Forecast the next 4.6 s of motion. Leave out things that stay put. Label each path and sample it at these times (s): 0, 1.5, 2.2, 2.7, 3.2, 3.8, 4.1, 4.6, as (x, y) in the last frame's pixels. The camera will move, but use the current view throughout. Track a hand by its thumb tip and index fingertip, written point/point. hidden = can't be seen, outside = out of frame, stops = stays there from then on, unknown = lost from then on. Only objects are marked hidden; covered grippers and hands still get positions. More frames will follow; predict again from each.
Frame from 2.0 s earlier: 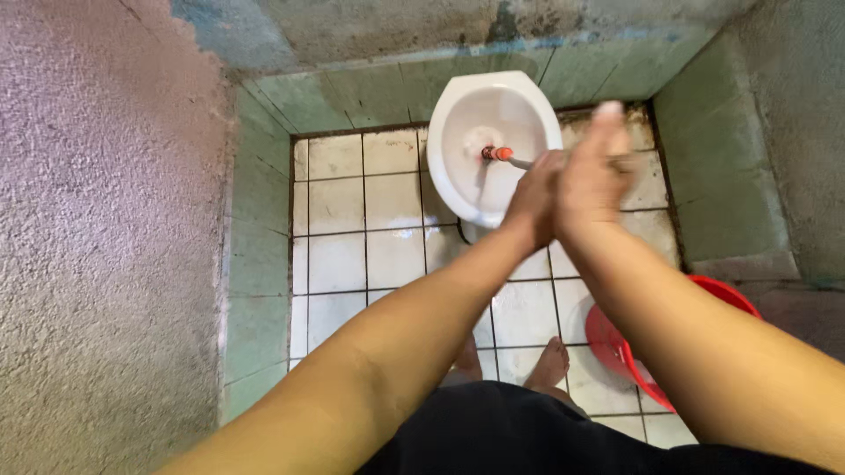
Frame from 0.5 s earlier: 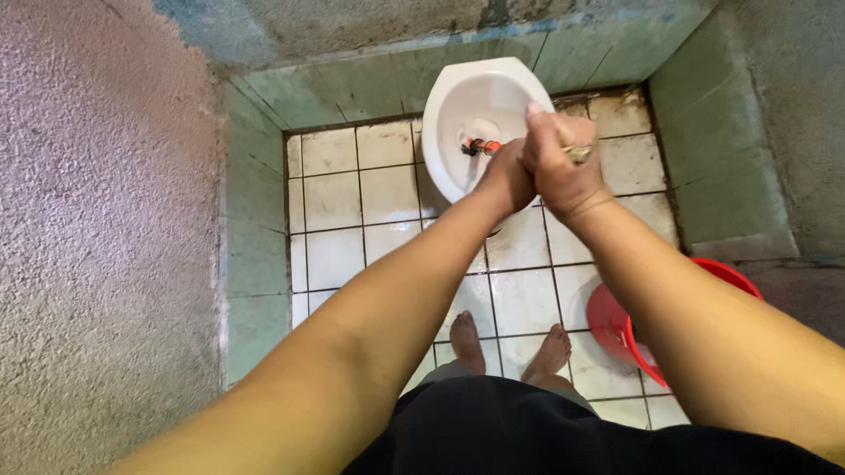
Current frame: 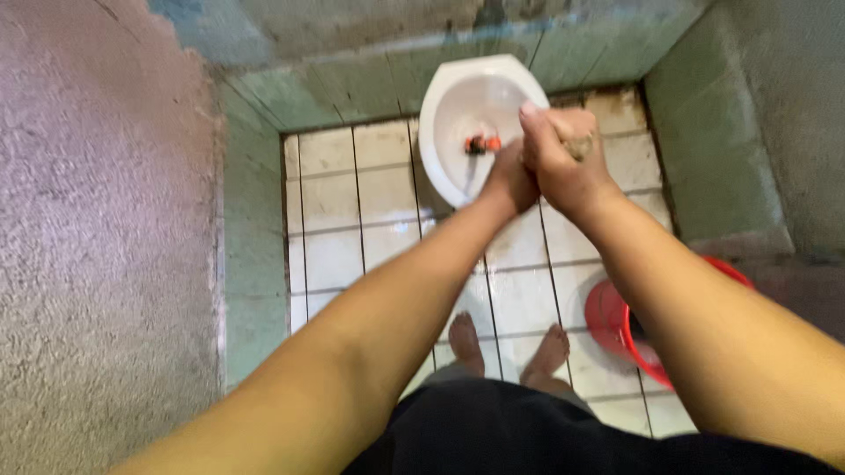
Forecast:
orange toilet brush with long wooden handle: (498, 145) (532, 164) (544, 188) (541, 206) (540, 222) (520, 184) (568, 142) (578, 125)
left hand: (558, 156)/(558, 158) (602, 180)/(607, 174) (659, 199)/(651, 199) (671, 200)/(661, 196) (670, 207)/(661, 202) (628, 203)/(607, 203) (639, 165)/(634, 167) (696, 97)/(691, 115)
right hand: (525, 112)/(537, 156) (570, 130)/(590, 179) (721, 121)/(721, 194) (772, 107)/(775, 204) (729, 139)/(732, 214) (725, 135)/(694, 204) (665, 98)/(658, 156) outside/(792, 45)

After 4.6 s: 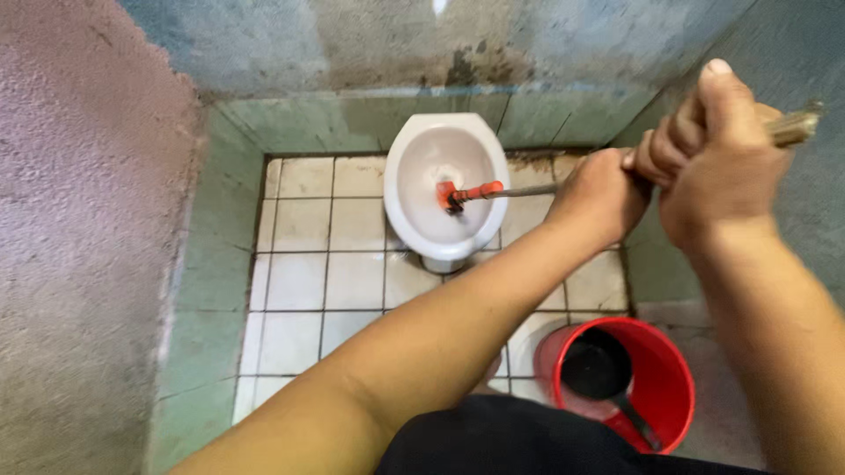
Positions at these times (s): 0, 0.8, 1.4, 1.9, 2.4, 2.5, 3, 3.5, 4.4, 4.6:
orange toilet brush with long wooden handle: (515, 191) (492, 187) (482, 175) (458, 168) (467, 173) (464, 188) (464, 195) (451, 181) (458, 175) (466, 169)
left hand: (631, 176)/(630, 190) (564, 187)/(562, 181) (547, 194)/(562, 185) (547, 184)/(554, 176) (542, 180)/(544, 170) (527, 189)/(528, 179) (534, 203)/(536, 190) (524, 197)/(525, 191) (517, 175)/(514, 168) (556, 143)/(552, 128)
right hand: (699, 88)/(694, 149) (527, 143)/(552, 188) (485, 212)/(544, 220) (478, 186)/(515, 210) (491, 163)/(521, 198) (462, 185)/(477, 204) (457, 218)/(464, 229) (443, 186)/(468, 202) (469, 149)/(479, 162) (605, 45)/(590, 101)

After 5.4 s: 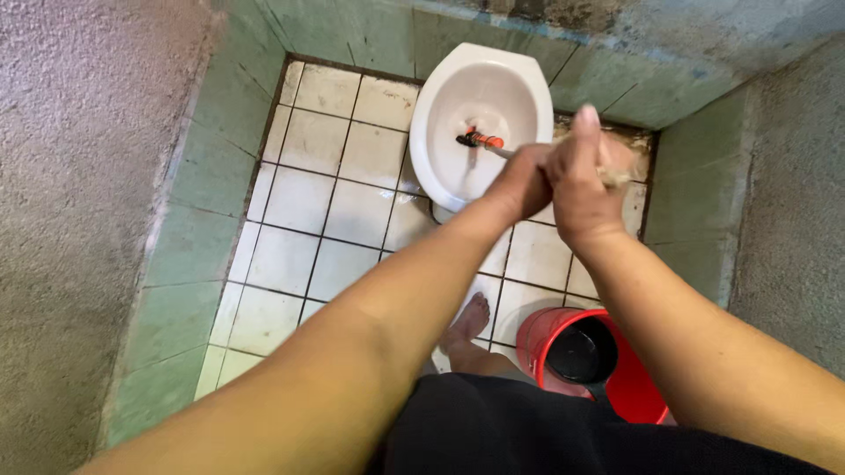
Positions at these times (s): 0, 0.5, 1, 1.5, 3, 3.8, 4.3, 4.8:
orange toilet brush with long wooden handle: (500, 150) (473, 149) (414, 146) (412, 134) (407, 141) (385, 175) (481, 198) (508, 220)
left hand: (579, 157)/(592, 162) (534, 192)/(534, 194) (463, 204)/(465, 207) (464, 197)/(466, 197) (472, 215)/(477, 207) (441, 236)/(445, 236) (533, 265)/(544, 270) (530, 290)/(534, 288)
right hand: (594, 103)/(566, 166) (523, 132)/(502, 187) (443, 138)/(420, 178) (438, 116)/(420, 163) (469, 135)/(444, 209) (388, 182)/(391, 209) (494, 231)/(495, 255) (488, 283)/(497, 304)

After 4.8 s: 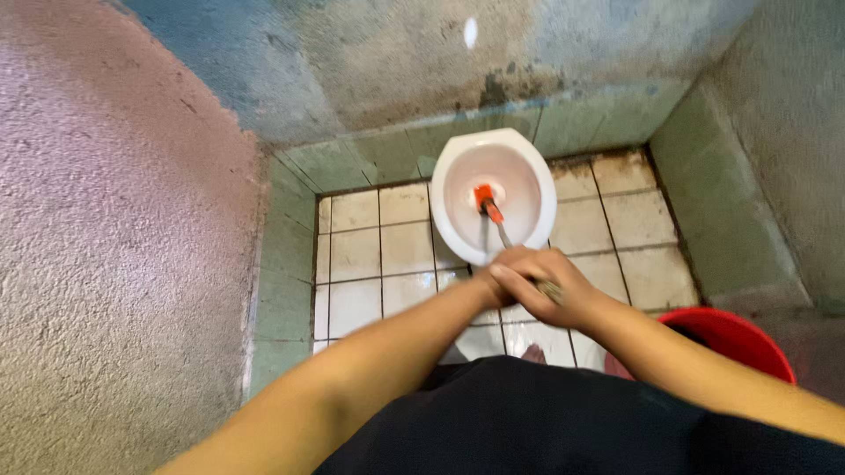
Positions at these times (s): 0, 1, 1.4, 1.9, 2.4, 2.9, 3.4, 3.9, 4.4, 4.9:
orange toilet brush with long wooden handle: (500, 228) (506, 203) (495, 157) (543, 119) (534, 122) (523, 109) (526, 100) (520, 114) (537, 112) (556, 110)
left hand: (549, 284)/(551, 282) (569, 259)/(567, 256) (551, 180)/(557, 175) (589, 110)/(594, 103) (584, 117)/(592, 112) (586, 113)/(595, 107) (591, 104)/(597, 104) (573, 91)/(561, 86) (595, 100)/(604, 85) (638, 122)/(646, 119)
right hand: (490, 271)/(507, 289) (517, 220)/(529, 248) (502, 139)/(515, 160) (562, 81)/(573, 99) (559, 81)/(574, 100) (561, 64)/(573, 86) (554, 59)/(588, 81) (520, 5)/(556, 41) (539, 37)/(565, 67) (589, 87)/(582, 108)

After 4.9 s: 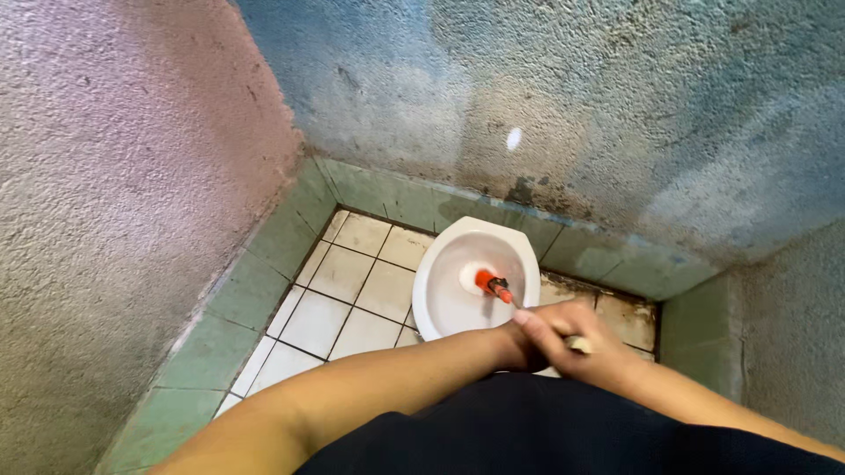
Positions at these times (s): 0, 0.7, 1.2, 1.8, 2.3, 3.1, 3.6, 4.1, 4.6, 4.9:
orange toilet brush with long wooden handle: (511, 302) (509, 283) (515, 281) (511, 293) (507, 288) (500, 291) (501, 291) (504, 290) (479, 275) (581, 211)
left hand: (590, 344)/(599, 345) (584, 284)/(596, 268) (607, 278)/(620, 266) (586, 319)/(580, 314) (581, 298)/(578, 303) (591, 299)/(578, 308) (565, 305)/(573, 305) (585, 300)/(583, 305) (570, 305)/(573, 300) (596, 215)/(594, 218)
right hand: (522, 320)/(518, 327) (511, 264)/(510, 271) (543, 265)/(556, 280) (603, 245)/(598, 301) (591, 223)/(575, 273) (609, 228)/(581, 279) (552, 245)/(552, 288) (575, 228)/(564, 272) (536, 262)/(559, 296) (631, 140)/(620, 190)

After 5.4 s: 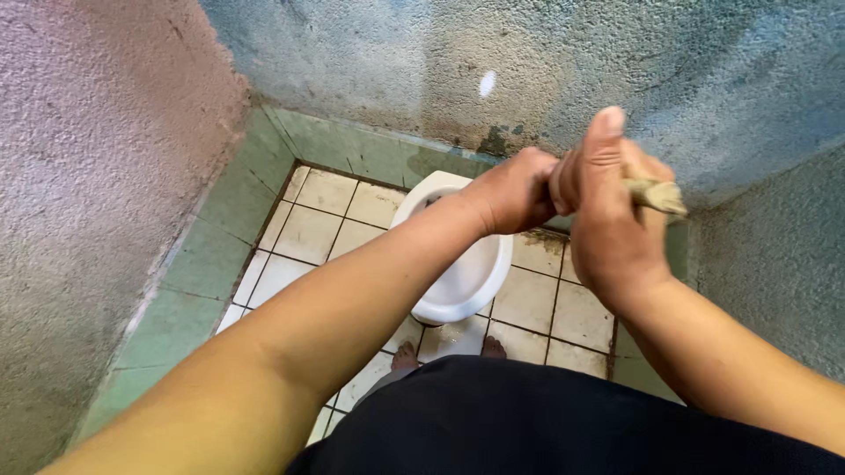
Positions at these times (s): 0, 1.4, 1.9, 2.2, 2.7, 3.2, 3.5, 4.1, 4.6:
orange toilet brush with long wooden handle: (554, 189) (470, 247) (473, 243) (490, 272) (496, 288) (488, 288) (486, 270) (485, 270) (464, 246)
left hand: (555, 204)/(555, 206) (561, 254)/(558, 253) (568, 250)/(569, 253) (613, 270)/(617, 272) (636, 285)/(637, 286) (638, 295)/(635, 296) (595, 287)/(584, 287) (606, 288)/(594, 286) (575, 280)/(566, 275)
right hand: (603, 142)/(584, 210) (589, 173)/(576, 232) (597, 160)/(564, 221) (687, 140)/(692, 229) (688, 159)/(702, 243) (717, 160)/(724, 254) (614, 233)/(593, 257) (746, 198)/(719, 286) (711, 206)/(675, 278)

